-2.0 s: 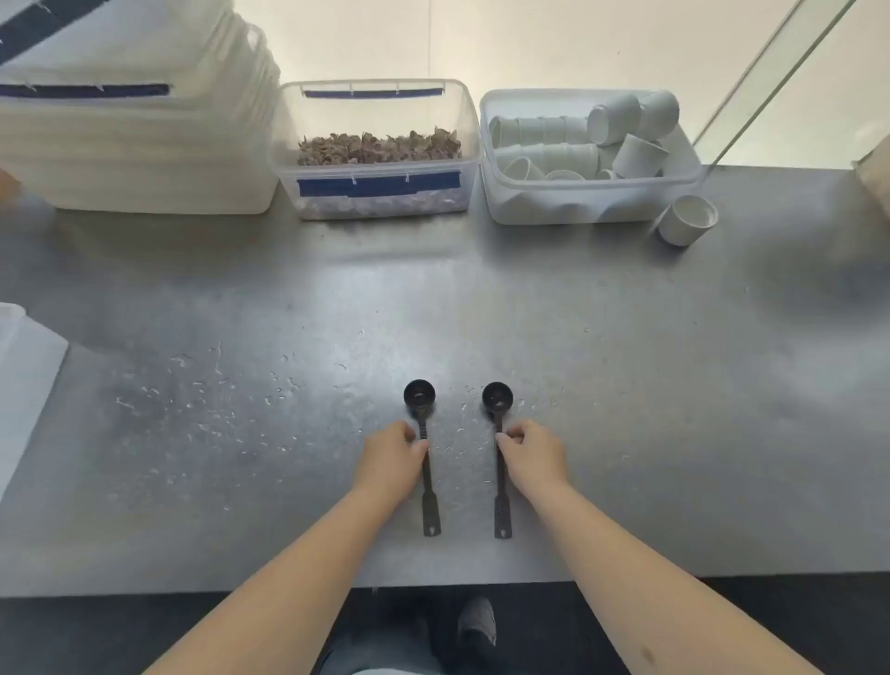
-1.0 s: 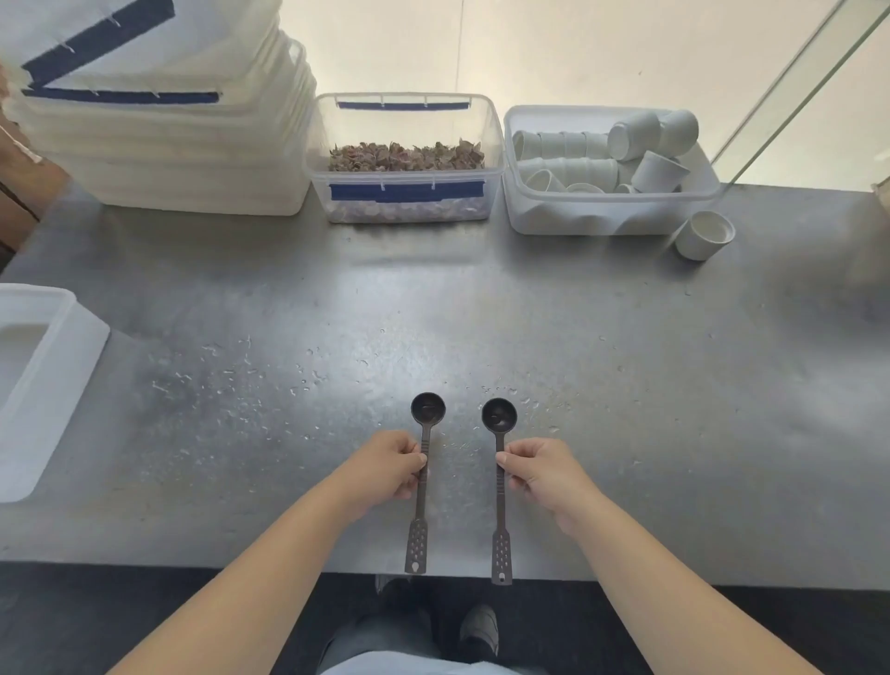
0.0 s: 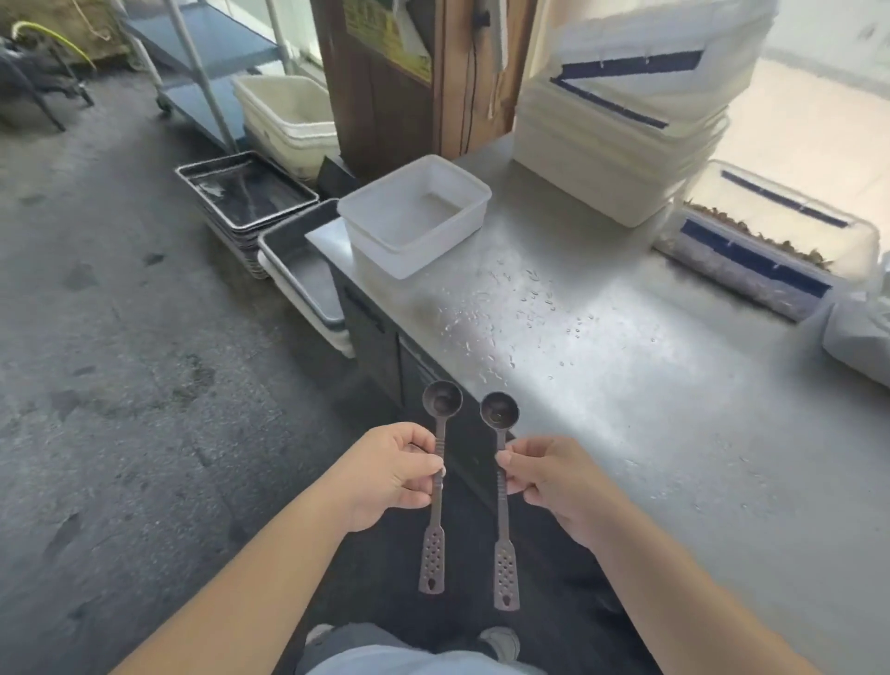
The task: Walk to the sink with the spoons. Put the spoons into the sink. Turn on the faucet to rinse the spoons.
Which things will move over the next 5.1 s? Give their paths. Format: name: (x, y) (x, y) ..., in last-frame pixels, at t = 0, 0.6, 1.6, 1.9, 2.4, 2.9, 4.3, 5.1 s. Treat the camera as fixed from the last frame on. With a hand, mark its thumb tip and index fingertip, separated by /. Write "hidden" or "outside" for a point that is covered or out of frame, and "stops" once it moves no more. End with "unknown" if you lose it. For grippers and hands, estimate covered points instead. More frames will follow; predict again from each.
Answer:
dark long-handled spoon: (437, 487) (10, 542) outside outside outside outside outside outside
dark long-handled spoon: (502, 500) (46, 516) outside outside outside outside outside outside
left hand: (440, 464)/(440, 457) outside outside outside unknown
right hand: (495, 452)/(496, 474) (24, 482)/(16, 494) outside outside outside outside outside unknown

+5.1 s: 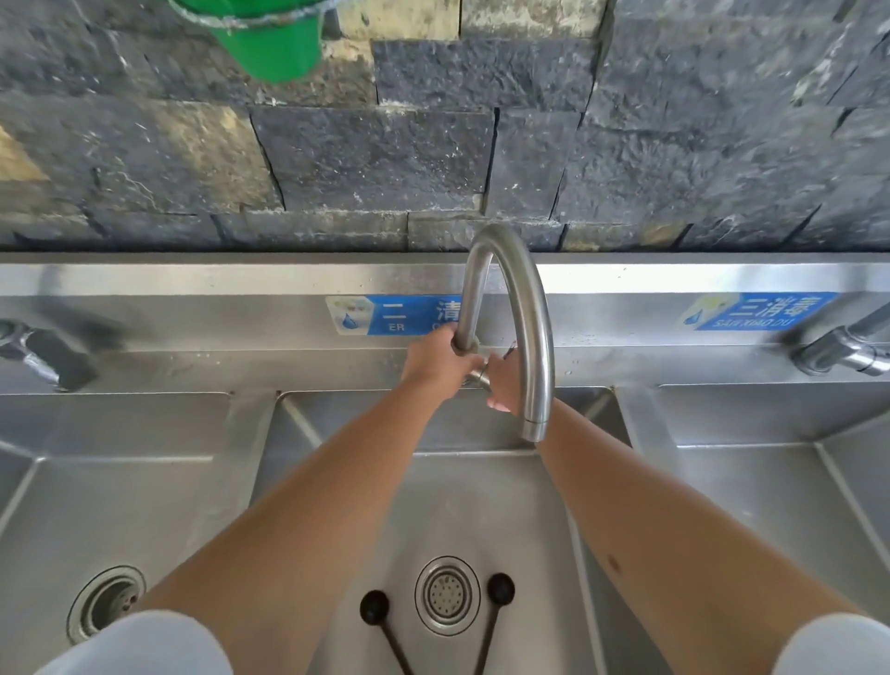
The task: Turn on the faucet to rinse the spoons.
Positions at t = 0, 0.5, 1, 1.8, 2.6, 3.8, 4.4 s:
dark long-handled spoon: (489, 633) (489, 633) (489, 633) (489, 650) outside (559, 657) (467, 550)
left hand: (480, 358)/(471, 347) (480, 358)/(474, 349) (480, 367)/(467, 359) (489, 632)/(488, 631) (502, 665)/(509, 662) (483, 581)/(505, 557) (401, 531)/(396, 479)

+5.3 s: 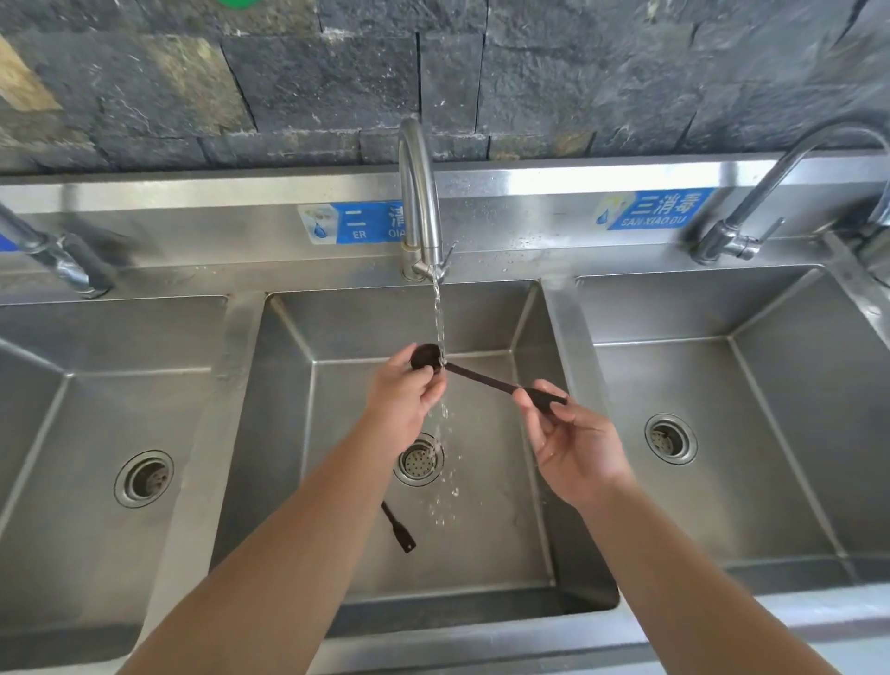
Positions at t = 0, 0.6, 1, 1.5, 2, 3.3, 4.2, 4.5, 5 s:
dark long-handled spoon: (487, 380) (495, 388) (489, 386) (445, 363) (373, 362) (481, 436) (699, 446) (655, 487) (641, 503)
left hand: (432, 376)/(423, 347) (441, 361)/(436, 345) (445, 374)/(432, 344) (397, 358)/(381, 330) (304, 372)/(291, 347) (490, 417)/(493, 420) (706, 438)/(714, 433) (663, 484)/(670, 481) (644, 492)/(641, 493)
right hand: (546, 413)/(536, 389) (538, 424)/(543, 404) (547, 417)/(546, 402) (505, 380)/(501, 367) (432, 365)/(421, 351) (489, 495)/(471, 462) (702, 462)/(701, 463) (666, 494)/(664, 490) (657, 508)/(653, 509)

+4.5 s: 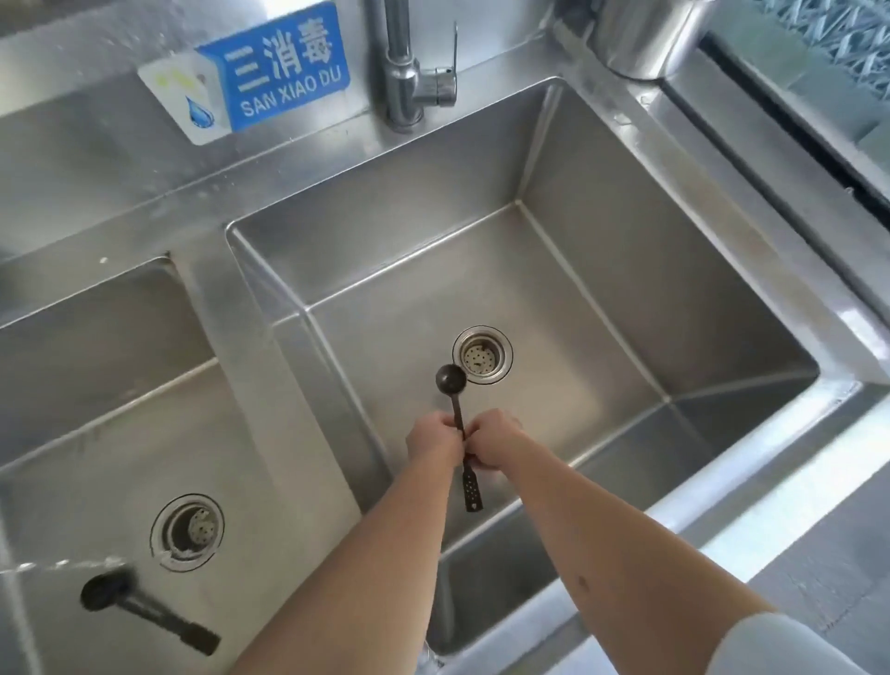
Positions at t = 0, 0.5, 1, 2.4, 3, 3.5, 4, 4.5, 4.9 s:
dark long-handled spoon: (150, 612) (150, 612) (150, 612) (144, 625) (114, 655) (134, 621) (108, 594) outside outside
dark long-handled spoon: (462, 438) (467, 447) (411, 472) stops
left hand: (461, 439)/(472, 427) (461, 440)/(464, 436) (310, 454)/(301, 393) (131, 606)/(136, 610) (75, 598)/(74, 559) (92, 555)/(89, 529) (33, 566)/(42, 512) outside outside
right hand: (469, 447)/(463, 446) (477, 453)/(473, 457) (325, 471)/(354, 385) (131, 619)/(122, 630) (90, 647)/(73, 654) (79, 672)/(75, 651) (117, 657)/(77, 645) (88, 560)/(85, 558) outside

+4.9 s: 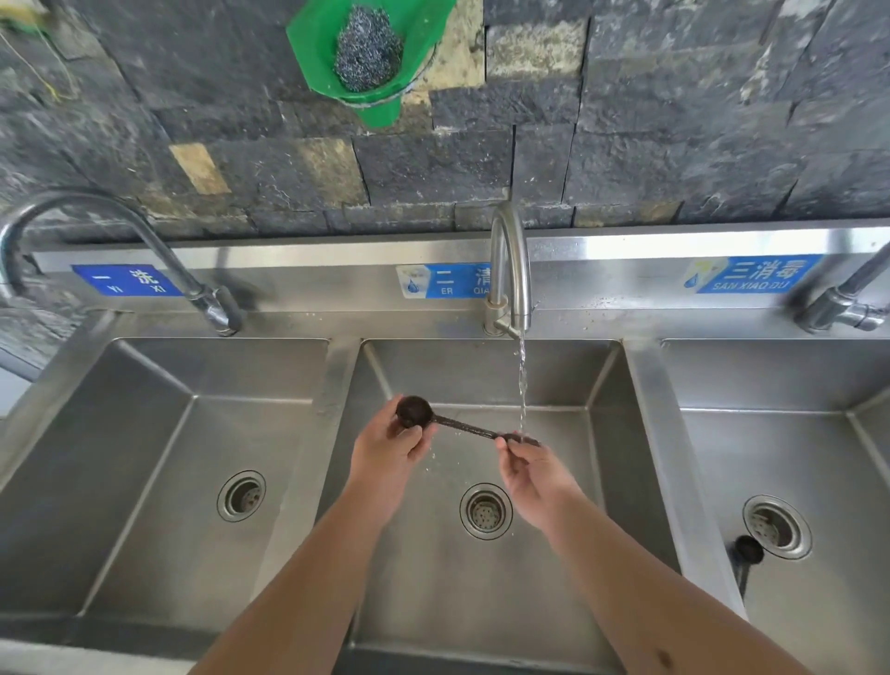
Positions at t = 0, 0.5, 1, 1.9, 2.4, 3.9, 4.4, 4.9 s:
dark long-handled spoon: (467, 427) (523, 431) (596, 441) (536, 427) (434, 410) (583, 523) (591, 545) (781, 537)
left hand: (421, 435)/(418, 400) (464, 442)/(468, 418) (527, 444)/(530, 412) (474, 403)/(475, 395) (371, 401)/(372, 394) (575, 506)/(587, 510) (599, 536)/(604, 531) (769, 529)/(776, 524)
right hand: (503, 447)/(512, 438) (571, 453)/(576, 431) (653, 463)/(651, 447) (589, 456)/(598, 432) (494, 421)/(498, 398) (624, 574)/(604, 578) (602, 573)/(590, 572) (768, 551)/(766, 555)

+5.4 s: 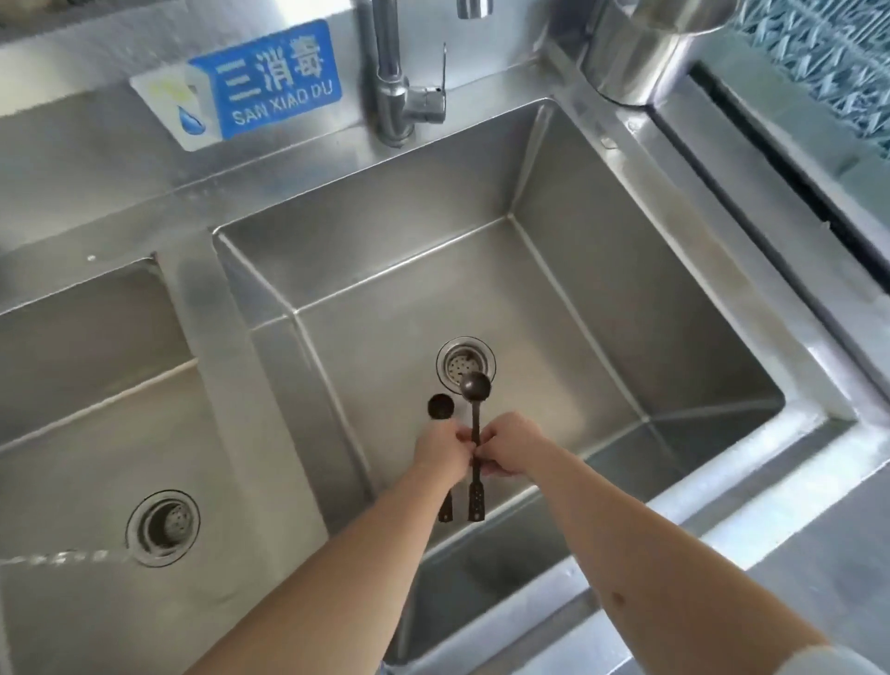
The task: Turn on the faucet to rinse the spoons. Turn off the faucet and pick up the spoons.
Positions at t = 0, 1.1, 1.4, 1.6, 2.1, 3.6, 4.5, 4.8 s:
dark long-handled spoon: (476, 447) (455, 463) stops
left hand: (467, 443)/(481, 442) (352, 446)/(354, 413) (36, 497)/(27, 458) outside outside outside (429, 480)/(398, 409) (425, 467)/(418, 438)
right hand: (478, 453)/(479, 459) (367, 441)/(369, 402) (82, 480)/(109, 411) outside outside outside (412, 496)/(437, 406) (470, 463)/(478, 446)

